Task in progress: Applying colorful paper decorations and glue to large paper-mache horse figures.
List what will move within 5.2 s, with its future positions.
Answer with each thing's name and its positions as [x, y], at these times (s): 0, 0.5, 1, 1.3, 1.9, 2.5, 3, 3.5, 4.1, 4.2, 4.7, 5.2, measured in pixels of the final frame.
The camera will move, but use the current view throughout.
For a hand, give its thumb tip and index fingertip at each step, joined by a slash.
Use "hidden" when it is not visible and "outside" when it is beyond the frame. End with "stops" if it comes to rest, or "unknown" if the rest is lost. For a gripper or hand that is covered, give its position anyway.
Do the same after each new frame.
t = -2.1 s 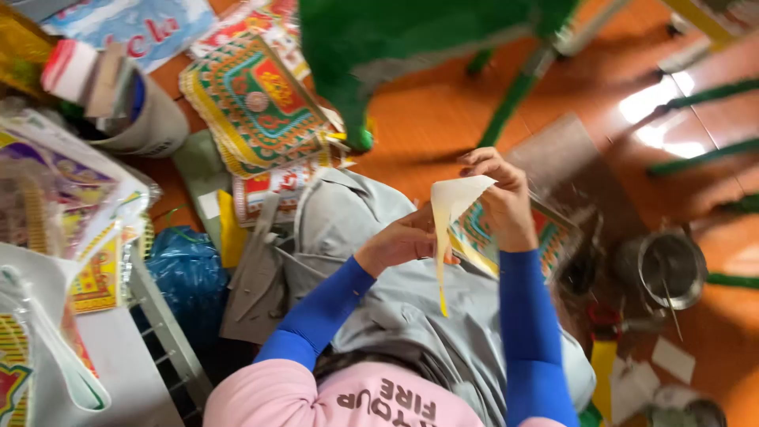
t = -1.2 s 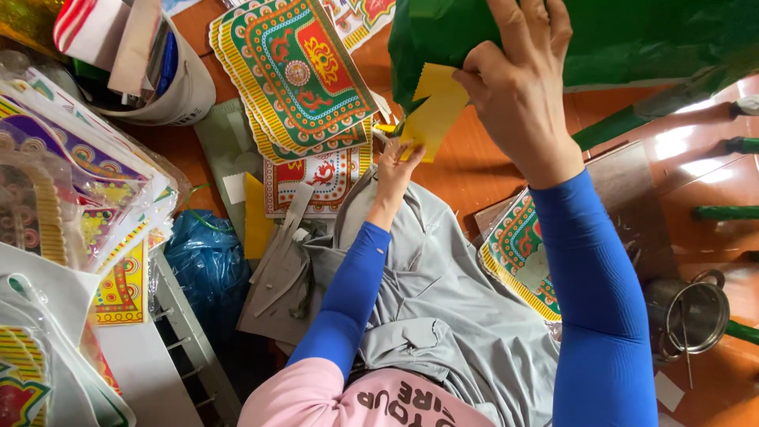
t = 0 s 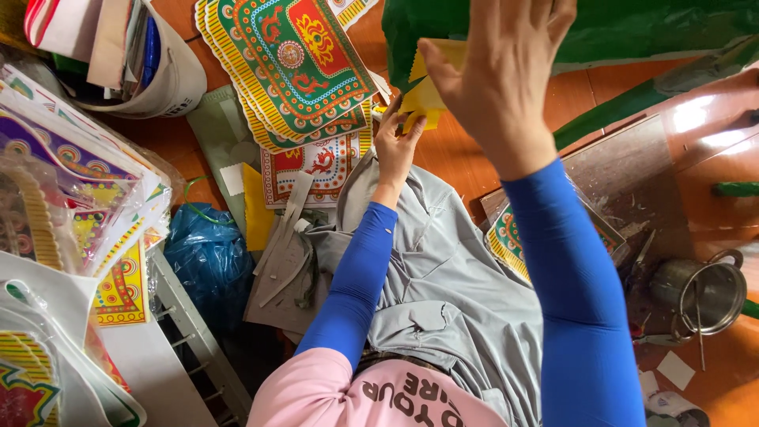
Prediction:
green paper-mache horse: [593, 26] [512, 24] [500, 58] [511, 43] [511, 43] [511, 43] [511, 43] [511, 43] outside outside outside outside
glue brush with a white tip: hidden hidden hidden hidden [727, 370] [727, 370] [736, 349] [692, 325] [606, 179] [549, 138] [494, 102] [469, 93]
left hand: [423, 117]/[416, 109] [424, 121]/[416, 112] [424, 134]/[414, 124] [422, 155]/[412, 146] [482, 249]/[485, 250] [469, 253]/[472, 253] [469, 247]/[471, 247] [466, 217]/[471, 216] [428, 133]/[399, 109] [432, 132]/[396, 107] [437, 127]/[418, 109] [436, 125]/[418, 110]

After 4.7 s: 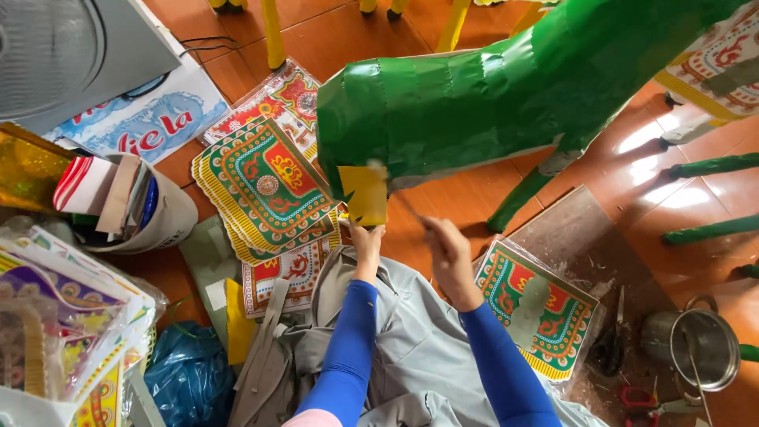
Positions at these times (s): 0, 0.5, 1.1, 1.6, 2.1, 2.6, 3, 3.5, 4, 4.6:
green paper-mache horse: [468, 107] [466, 105] [469, 103] [484, 99] [486, 102] [465, 117] [450, 115] [446, 109] [447, 115] [442, 118]
glue brush with a white tip: [409, 206] [387, 203] [405, 194] [377, 202] [358, 202] [400, 218] [436, 199] [587, 178] [426, 200] [568, 188]
right hand: [430, 233]/[425, 220] [408, 241]/[406, 231] [450, 211]/[428, 182] [407, 207]/[395, 183] [411, 206]/[397, 183] [434, 241]/[432, 233] [449, 230]/[450, 220] [549, 209]/[558, 204] [430, 230]/[431, 217] [550, 213]/[557, 206]

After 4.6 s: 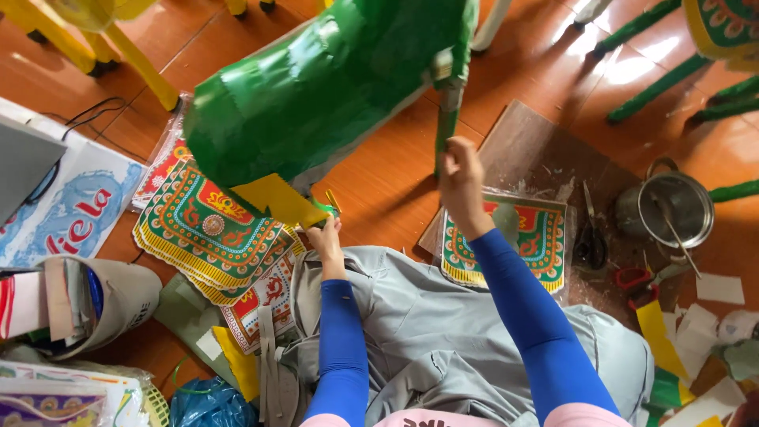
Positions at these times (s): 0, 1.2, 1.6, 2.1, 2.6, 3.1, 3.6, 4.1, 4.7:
green paper-mache horse: [326, 95] [297, 50] stops
glue brush with a white tip: [446, 119] [727, 232] [727, 232] [727, 232] [727, 232] hidden hidden hidden hidden
patterned paper saddle with a gray patch: [510, 241] [510, 241] [508, 233] [506, 218] [469, 205] [399, 166] [351, 110] [344, 94] [341, 96]
left hand: [330, 214]/[318, 210] [359, 212]/[356, 213] [367, 210]/[365, 211] [471, 219]/[473, 191] [448, 209]/[449, 202] [265, 175]/[273, 174] [219, 127]/[217, 137] [216, 116]/[213, 131] [292, 37]/outside
right hand: [457, 144]/[460, 134] [638, 233]/[628, 227] [571, 232]/[592, 221] [567, 232]/[570, 227] [514, 214]/[515, 194] [477, 79]/[468, 82] [420, 12]/[417, 20] [400, 0]/[408, 6] [396, 6]/[405, 7]

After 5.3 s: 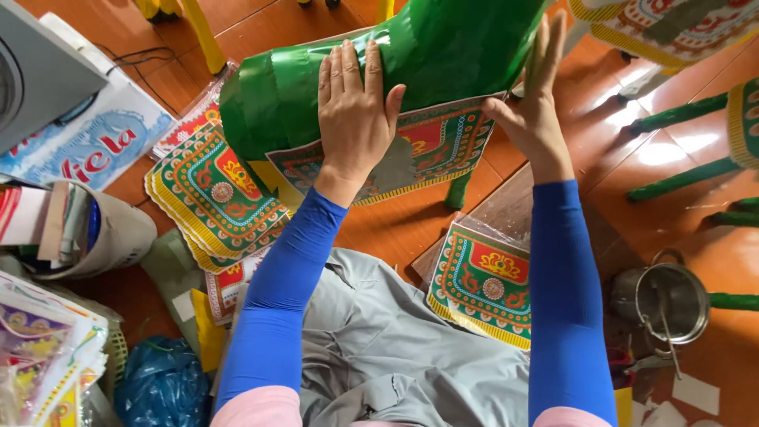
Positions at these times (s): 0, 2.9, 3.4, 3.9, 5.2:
green fringed paper strip with a white back: [237, 296] [237, 296] [237, 296] [237, 296] [223, 255]
right hand: [482, 108]/[568, 32] [514, 325]/[510, 319] [514, 326]/[510, 320] [515, 321]/[519, 315] [501, 325]/[499, 319]

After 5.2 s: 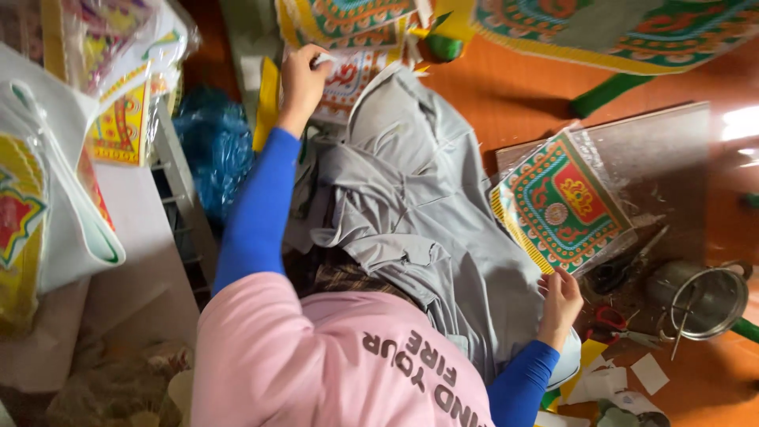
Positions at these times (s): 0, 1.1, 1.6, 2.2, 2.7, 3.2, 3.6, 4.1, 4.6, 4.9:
glue brush with a white tip: hidden hidden hidden [682, 357] [684, 354] [668, 324] [682, 316] [561, 245] [747, 326] [703, 343]
green fringed paper strip with a white back: [323, 62] [520, 221] [506, 241] [496, 231] [509, 220] [517, 220] [531, 209] [529, 205] [525, 193] [493, 175]
left hand: [328, 60]/[324, 53] [546, 228]/[563, 233] [531, 253]/[543, 260] [531, 248]/[540, 243] [541, 239]/[550, 232] [548, 243]/[560, 236] [571, 220]/[584, 208] [575, 189]/[597, 176] [562, 180]/[583, 169] [518, 157]/[534, 142]
right hand: [556, 271]/[556, 265] [552, 275]/[551, 281] [559, 256]/[600, 243] [723, 390]/[709, 377] [647, 357]/[664, 350] [634, 337]/[635, 327] [657, 333]/[650, 320] [562, 300]/[566, 286] [687, 348]/[689, 331] [700, 346]/[726, 348]

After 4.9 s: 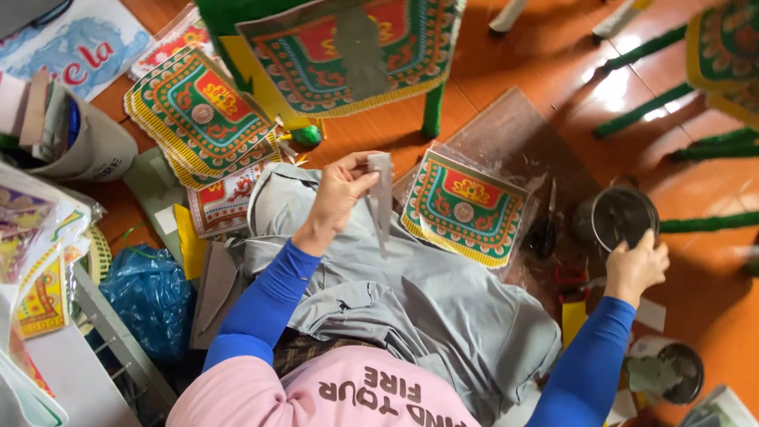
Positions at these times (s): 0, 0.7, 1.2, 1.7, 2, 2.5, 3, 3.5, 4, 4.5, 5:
green paper-mache horse: [302, 18] outside outside [482, 7] outside outside [505, 12] [523, 22] [520, 28] outside outside
green fringed paper strip with a white back: [381, 196] [215, 184] [255, 118] [396, 76] [408, 67] [397, 93] [404, 100] [404, 100] [404, 100] [404, 100] hidden
left hand: [377, 174]/[382, 158] [166, 169]/[142, 152] [232, 115]/[217, 95] [368, 64]/[363, 24] [435, 64]/[417, 29] [489, 74]/[443, 28] [456, 91]/[452, 47] [483, 92]/[477, 44] [410, 90]/[398, 55] [385, 158]/[374, 128] [367, 142]/[353, 125]
right hand: [625, 241]/[642, 232] [312, 142]/[317, 116] [336, 145]/[337, 133] [425, 178]/[421, 174] [437, 167]/[430, 160] [426, 153]/[426, 136] [438, 182]/[440, 157] [475, 160]/[457, 149] [438, 183]/[439, 174] [397, 163]/[396, 151] [491, 86]/[510, 59]

